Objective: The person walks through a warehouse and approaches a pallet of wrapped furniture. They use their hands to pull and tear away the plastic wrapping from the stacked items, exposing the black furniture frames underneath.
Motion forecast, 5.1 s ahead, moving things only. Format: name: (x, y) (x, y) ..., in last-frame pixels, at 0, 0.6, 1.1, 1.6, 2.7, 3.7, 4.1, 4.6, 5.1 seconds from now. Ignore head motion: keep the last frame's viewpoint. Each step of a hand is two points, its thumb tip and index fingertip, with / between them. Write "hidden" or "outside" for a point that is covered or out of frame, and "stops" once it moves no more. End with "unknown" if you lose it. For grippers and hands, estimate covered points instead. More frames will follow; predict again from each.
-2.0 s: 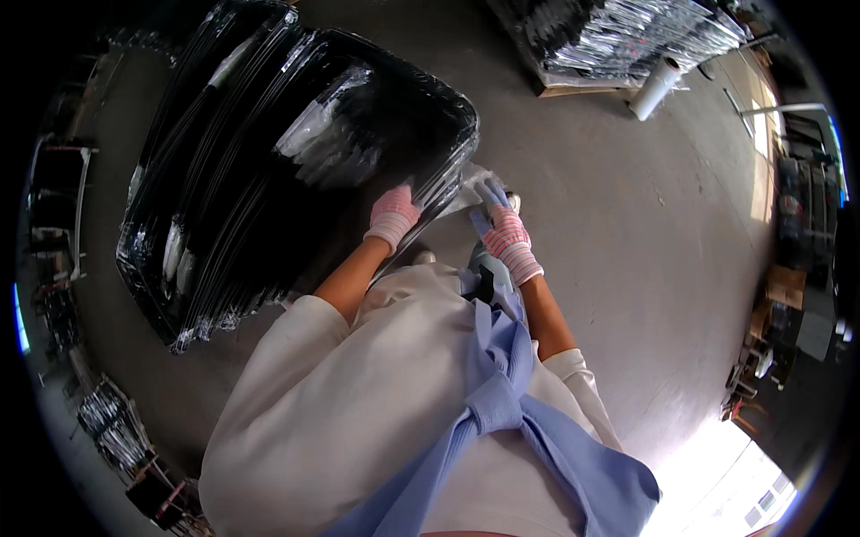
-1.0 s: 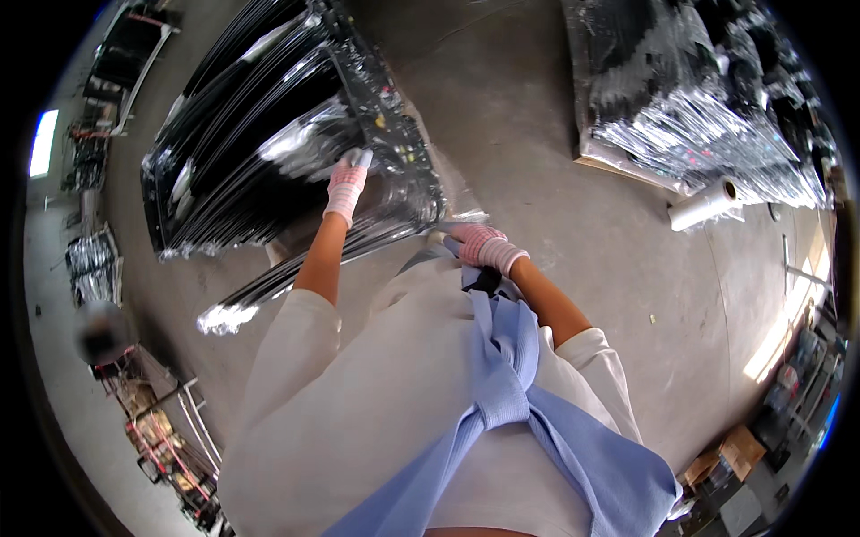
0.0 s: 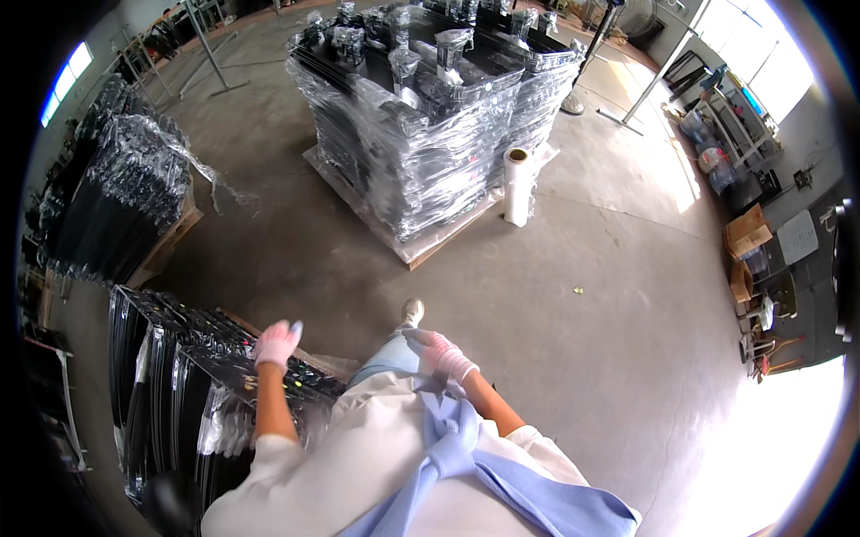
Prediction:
clear pallet stretch wrap: (430, 168) (430, 168) (430, 168) (430, 168) (476, 132) (483, 104) (493, 98) stops
left hand: (301, 326)/(290, 331) (423, 200)/(425, 186) (453, 149)/(461, 134) (476, 103)/(472, 85) (478, 88)/(478, 89) (477, 91)/(476, 89) (477, 93)/(463, 72) (473, 97)/(471, 86) (492, 83)/(483, 62)
right hand: (411, 342)/(407, 333) (449, 237)/(446, 233) (475, 173)/(474, 165) (483, 80)/(487, 69) (486, 82)/(485, 80) (487, 84)/(486, 84) (490, 84)/(491, 69) (490, 87)/(489, 71) (487, 107)/(484, 86)

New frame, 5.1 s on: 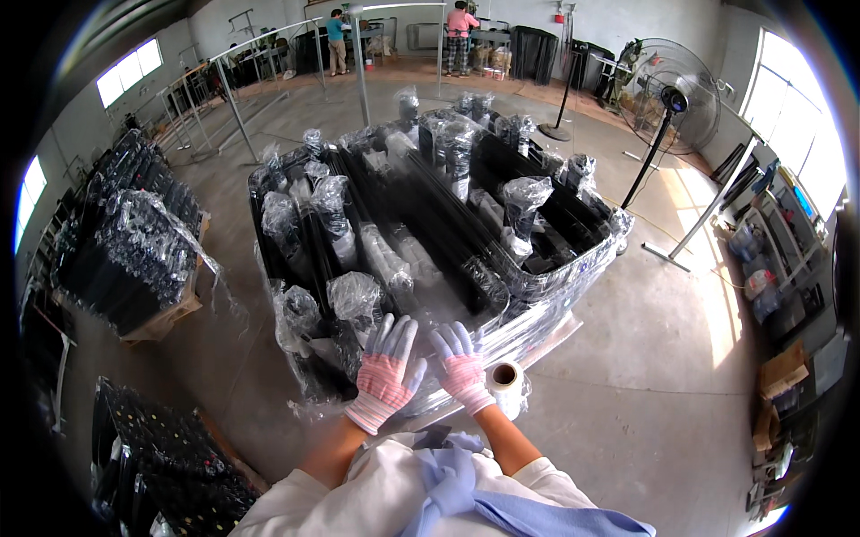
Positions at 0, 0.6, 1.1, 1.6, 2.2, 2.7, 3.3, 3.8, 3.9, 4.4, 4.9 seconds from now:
clear pallet stretch wrap: (427, 383) (426, 381) (424, 367) (417, 367) (424, 368) (425, 369) (401, 384) stops
left hand: (422, 363)/(411, 325) (420, 369)/(408, 345) (420, 369)/(413, 348) (416, 381)/(413, 352) (419, 390)/(418, 353) (408, 395)/(416, 364) (334, 266)/(337, 255) (369, 320)/(339, 275) (368, 322)/(339, 285) (371, 336)/(362, 314) (380, 337)/(364, 313)
right hand: (432, 364)/(433, 332) (432, 362)/(435, 334) (437, 355)/(436, 336) (420, 357)/(419, 341) (431, 351)/(424, 339) (427, 329)/(427, 322) (368, 258)/(365, 237) (367, 313)/(363, 272) (365, 318)/(362, 283) (376, 323)/(377, 312) (374, 321)/(379, 306)

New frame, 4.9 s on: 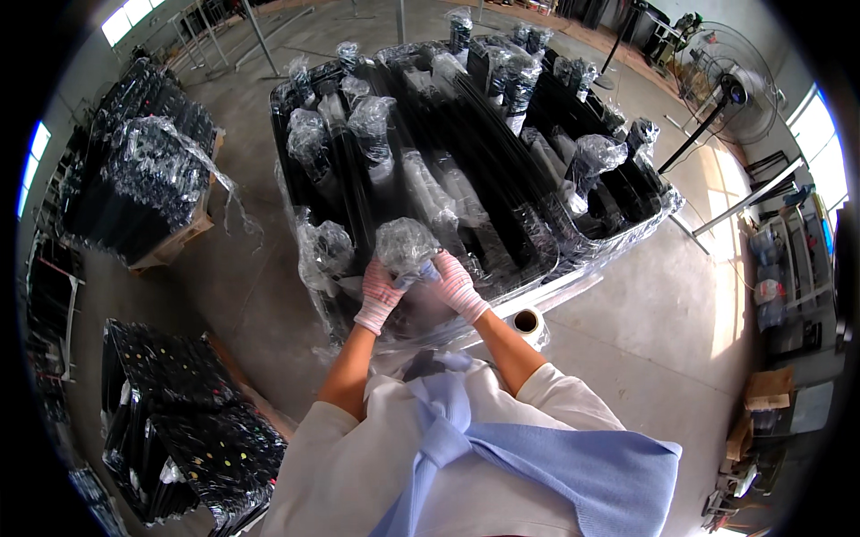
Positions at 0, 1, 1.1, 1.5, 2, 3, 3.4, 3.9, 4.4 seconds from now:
clear pallet stretch wrap: (430, 322) (430, 322) (430, 322) (430, 322) (430, 322) (430, 322) (463, 312) (457, 315) (453, 317)
left hand: (415, 277)/(399, 248) (417, 269)/(402, 245) (417, 270)/(400, 245) (417, 268)/(402, 245) (417, 272)/(405, 252) (438, 335)/(432, 308) (454, 318)/(444, 292) (453, 317)/(452, 304) (449, 317)/(450, 320)
right hand: (415, 265)/(419, 245) (420, 260)/(429, 261) (421, 259)/(428, 260) (422, 258)/(424, 252) (427, 311)/(431, 292) (490, 305)/(491, 273) (486, 301)/(483, 274) (489, 299)/(487, 274) (492, 294)/(485, 277)

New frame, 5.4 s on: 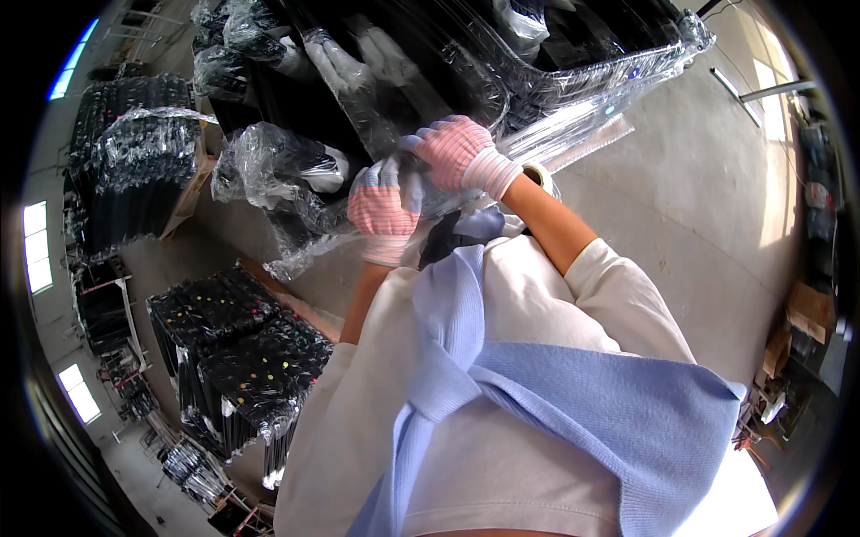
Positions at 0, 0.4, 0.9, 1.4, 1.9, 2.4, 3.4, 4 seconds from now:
clear pallet stretch wrap: (423, 181) (411, 172) (409, 169) (414, 159) (426, 171) (427, 162) (409, 166) (412, 162)
left hand: (417, 180)/(394, 156) (400, 139)/(388, 136) (391, 105)/(382, 121) (362, 141)/(353, 119) (391, 142)/(370, 128) (383, 137)/(340, 116) (383, 144)/(366, 126) (386, 143)/(367, 126)
right hand: (431, 168)/(423, 147) (432, 165)/(426, 146) (433, 165)/(425, 145) (414, 117)/(397, 105) (408, 136)/(385, 126) (398, 116)/(387, 105) (387, 119)/(379, 115) (386, 112)/(377, 112)

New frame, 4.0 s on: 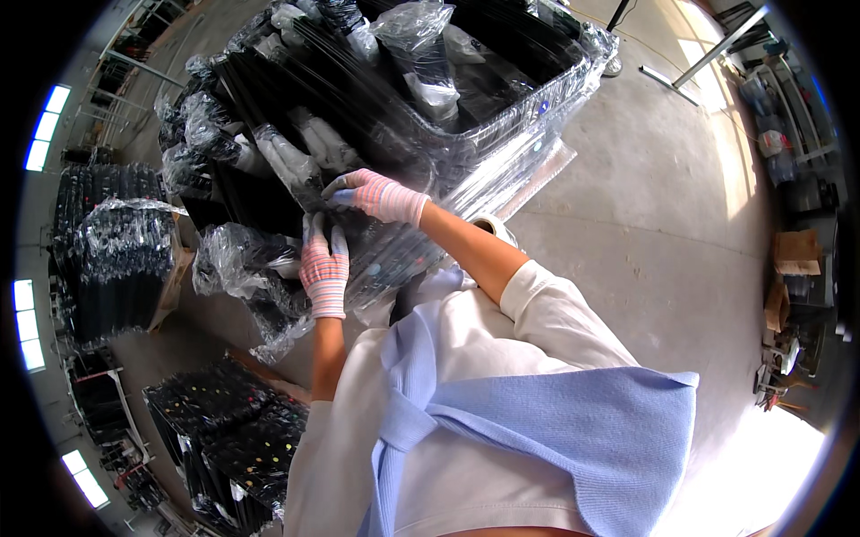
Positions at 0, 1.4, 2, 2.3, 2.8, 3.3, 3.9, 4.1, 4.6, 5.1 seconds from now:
left hand: (337, 228)/(319, 214) (332, 238)/(296, 215) (328, 239)/(301, 210) (335, 246)/(314, 210) (338, 245)/(330, 215) (329, 238)/(296, 212) (342, 237)/(308, 207) (348, 240)/(319, 213) (349, 234)/(313, 212) (348, 234)/(324, 215)
right hand: (332, 200)/(325, 201) (350, 205)/(343, 197) (344, 190)/(353, 186) (343, 199)/(341, 196) (352, 202)/(354, 195) (348, 186)/(349, 185) (343, 202)/(340, 195) stops

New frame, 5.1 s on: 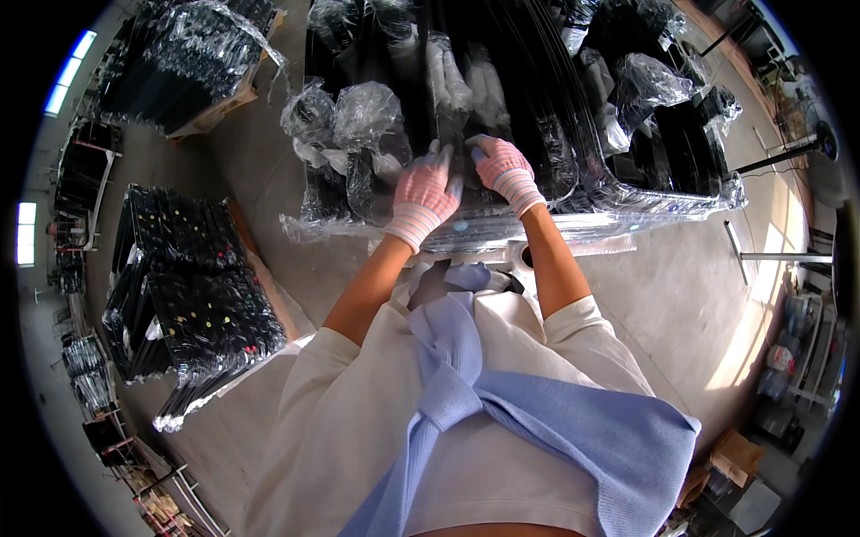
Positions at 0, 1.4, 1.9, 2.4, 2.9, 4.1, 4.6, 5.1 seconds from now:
clear pallet stretch wrap: (477, 199) (330, 231) (328, 237) (316, 234) (323, 226) (338, 210) (355, 207) (370, 212)
left hand: (457, 180)/(447, 147) (308, 215)/(311, 225) (316, 240)/(320, 241) (299, 229)/(302, 222) (297, 199)/(303, 193) (315, 184)/(318, 180) (338, 208)/(323, 178) (353, 205)/(321, 186)
right hand: (474, 153)/(472, 144) (348, 225)/(348, 220) (339, 212)/(315, 205) (330, 212)/(316, 202) (342, 227)/(348, 204) (346, 205)/(355, 196) (370, 198)/(380, 199) (381, 193)/(383, 205)

